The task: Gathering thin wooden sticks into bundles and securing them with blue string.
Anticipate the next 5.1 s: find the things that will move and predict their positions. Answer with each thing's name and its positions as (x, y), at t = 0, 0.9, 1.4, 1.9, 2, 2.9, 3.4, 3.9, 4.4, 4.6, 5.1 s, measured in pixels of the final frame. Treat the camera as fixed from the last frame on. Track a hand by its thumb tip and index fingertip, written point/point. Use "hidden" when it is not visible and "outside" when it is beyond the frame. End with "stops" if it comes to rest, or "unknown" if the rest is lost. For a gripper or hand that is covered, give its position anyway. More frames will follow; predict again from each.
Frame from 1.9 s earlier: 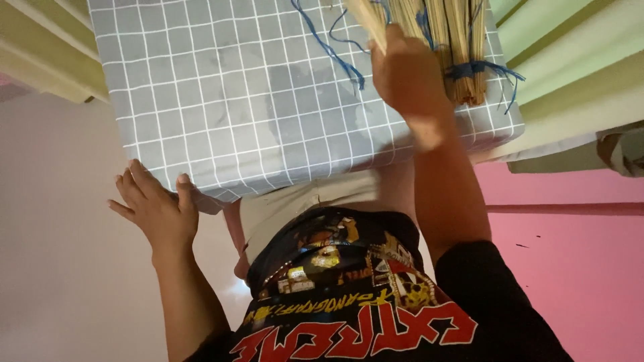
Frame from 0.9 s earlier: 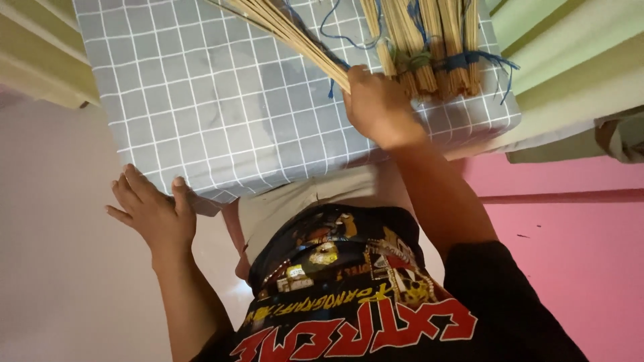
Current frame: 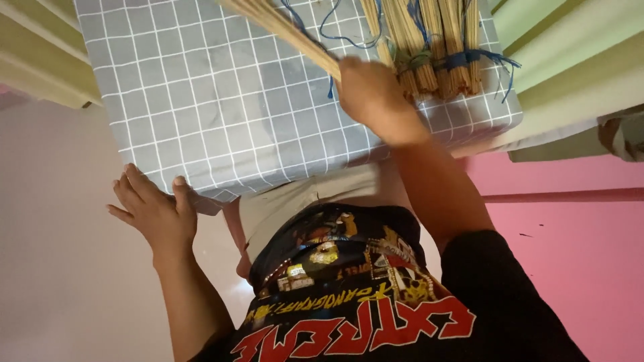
loose bunch of thin wooden sticks: (287, 30) (324, 13) (282, 12) (251, 19) (293, 12) (274, 69) (279, 67) (280, 71) (398, 23) (430, 18) (442, 23)
loose blue string: (328, 32) (328, 32) (328, 32) (328, 32) (328, 32) (328, 32) (328, 32) (328, 32) (328, 32) (328, 32) outside
left hand: (175, 177)/(130, 166) (176, 177)/(131, 167) (175, 177)/(132, 166) (176, 180)/(133, 169) (177, 178)/(133, 168) (173, 184)/(132, 172) (252, 74)/(214, 45) (253, 75)/(218, 56) (253, 77)/(223, 51) (313, 73)/(300, 31) (289, 17)/(291, 18)
right hand: (337, 81)/(347, 81) (335, 32)/(343, 28) (307, 38)/(298, 32) (315, 73)/(312, 69) (341, 57)/(332, 56) (369, 134)/(375, 117) (372, 141)/(380, 133) (376, 133)/(379, 128) (421, 97)/(419, 52) (437, 102)/(435, 115) (446, 116)/(442, 118)

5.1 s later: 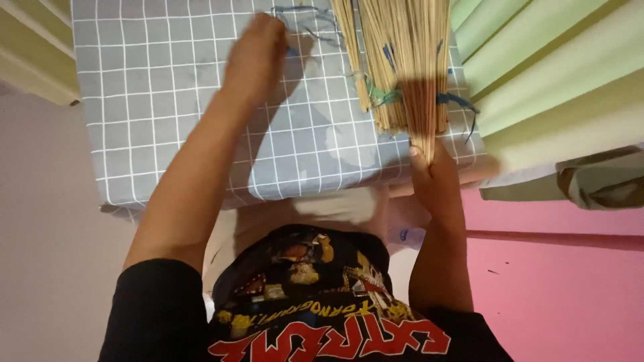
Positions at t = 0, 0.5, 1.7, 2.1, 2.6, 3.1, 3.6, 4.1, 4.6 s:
loose bunch of thin wooden sticks: (415, 65) (415, 63) (438, 72) (438, 71) (440, 88) (443, 88) (366, 109) (401, 49) (306, 36)
loose blue string: (304, 25) (233, 50) (242, 108) (241, 109) (244, 111) (240, 111) (235, 116) (232, 118) (238, 111)
left hand: (278, 44)/(280, 45) (201, 84)/(195, 83) (232, 145)/(228, 154) (232, 143)/(228, 152) (231, 144)/(226, 154) (232, 144)/(227, 153) (234, 141)/(227, 147) (236, 142)/(228, 146) (239, 134)/(233, 137)
right hand: (414, 149)/(412, 150) (413, 149)/(414, 159) (424, 145)/(420, 154) (424, 145)/(422, 155) (425, 146)/(419, 154) (438, 155)/(437, 165) (438, 191)/(442, 195) (436, 176)/(430, 167) (380, 147)/(394, 146)

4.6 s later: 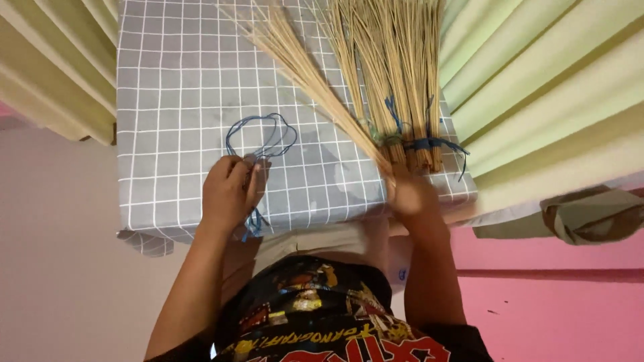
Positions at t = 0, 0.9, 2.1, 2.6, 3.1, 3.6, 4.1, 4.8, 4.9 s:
loose bunch of thin wooden sticks: (317, 88) (447, 92) (297, 76) (323, 61) (307, 71) (309, 71) stops
loose blue string: (260, 146) (337, 87) (343, 83) stops
single thin wooden stick: hidden hidden (279, 85) (164, 80) (171, 106) stops
single thin wooden stick: hidden hidden hidden hidden hidden (270, 85) (174, 84) (190, 88) (190, 88)
left hand: (257, 167)/(251, 169) (317, 107)/(323, 97) (282, 105)/(283, 107) (157, 117)/(161, 117) (230, 136)/(226, 124) (273, 135)/(277, 135) (181, 134)/(181, 138) (184, 141)/(181, 146) (186, 142)/(183, 147)
right hand: (380, 183)/(393, 182) (437, 177)/(439, 180) (283, 110)/(283, 115) (303, 104)/(305, 111) (289, 118)/(292, 116) (298, 121)/(302, 114) (295, 117)/(296, 114) stops

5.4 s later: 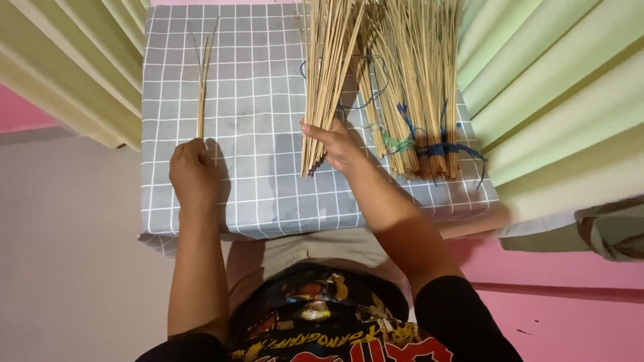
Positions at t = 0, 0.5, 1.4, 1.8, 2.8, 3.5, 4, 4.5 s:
loose bunch of thin wooden sticks: (325, 78) (324, 80) (325, 79) (327, 79) (309, 80) (303, 75) (332, 69) (323, 73)
single thin wooden stick: hidden hidden (291, 100) (203, 104) hidden hidden hidden hidden
single thin wooden stick: hidden hidden hidden hidden (284, 87) (253, 75) (241, 76) (216, 89)
left hand: (201, 155)/(202, 147) (242, 146)/(240, 135) (267, 145)/(263, 147) (207, 141)/(208, 144) (284, 141)/(289, 145) (267, 133)/(271, 140) (248, 130)/(246, 125) (205, 153)/(205, 156)
right hand: (305, 126)/(304, 123) (301, 131)/(303, 126) (301, 127)/(307, 122) (300, 128)/(304, 124) (302, 135)/(304, 132) (300, 133)/(305, 132) (316, 118)/(322, 114) (311, 118)/(314, 118)

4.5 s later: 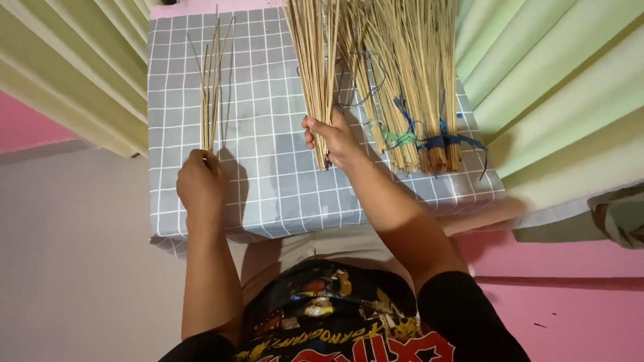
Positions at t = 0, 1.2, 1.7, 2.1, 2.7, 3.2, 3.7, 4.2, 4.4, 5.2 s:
loose bunch of thin wooden sticks: (317, 72) (287, 79) (274, 78) (303, 78) (305, 77) (319, 77) (323, 81) (318, 81) (314, 82) (324, 82)
single thin wooden stick: hidden hidden hidden hidden hidden hidden (249, 103) (224, 104) hidden hidden
left hand: (208, 158)/(208, 161) (274, 100)/(287, 104) (232, 72)/(247, 63) (190, 133)/(193, 139) (299, 137)/(300, 131) (306, 154)/(305, 149) (253, 147)/(257, 147) (234, 161)/(231, 161) (299, 159)/(297, 157) (218, 163)/(217, 163)
right hand: (308, 118)/(311, 118) (301, 140)/(302, 140) (301, 145)/(301, 151) (306, 127)/(302, 135) (303, 130)/(301, 129) (310, 125)/(313, 117) (309, 121)/(312, 116) (305, 125)/(306, 119) (304, 130)/(305, 122) (305, 123)/(309, 120)

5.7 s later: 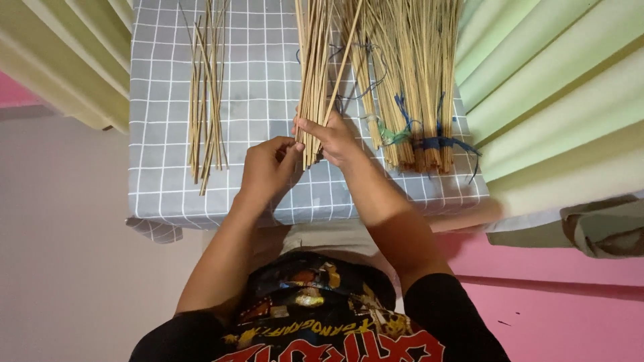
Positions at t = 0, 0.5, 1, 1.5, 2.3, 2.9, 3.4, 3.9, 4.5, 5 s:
loose bunch of thin wooden sticks: (316, 70) (319, 71) (321, 70) (322, 69) (329, 73) (324, 75) (314, 78) (320, 78) (312, 79) (306, 99)
single thin wooden stick: hidden (286, 74) (222, 82) hidden hidden hidden hidden hidden hidden hidden
single thin wooden stick: hidden hidden hidden hidden (249, 76) (229, 85) (230, 86) hidden hidden hidden
left hand: (298, 146)/(301, 147) (274, 143)/(276, 146) (222, 147)/(225, 149) (216, 146)/(212, 145) (245, 141)/(251, 140) (212, 147)/(208, 145) (302, 155)/(302, 156) (254, 146)/(257, 147) (293, 151)/(288, 146) (295, 150)/(293, 155)
right hand: (298, 121)/(299, 111) (298, 121)/(302, 112) (297, 117)/(302, 107) (297, 118)/(301, 108) (302, 114)/(305, 109) (300, 115)/(304, 112) (293, 127)/(295, 117) (299, 121)/(299, 114) (294, 126)/(295, 116) (290, 131)/(291, 120)

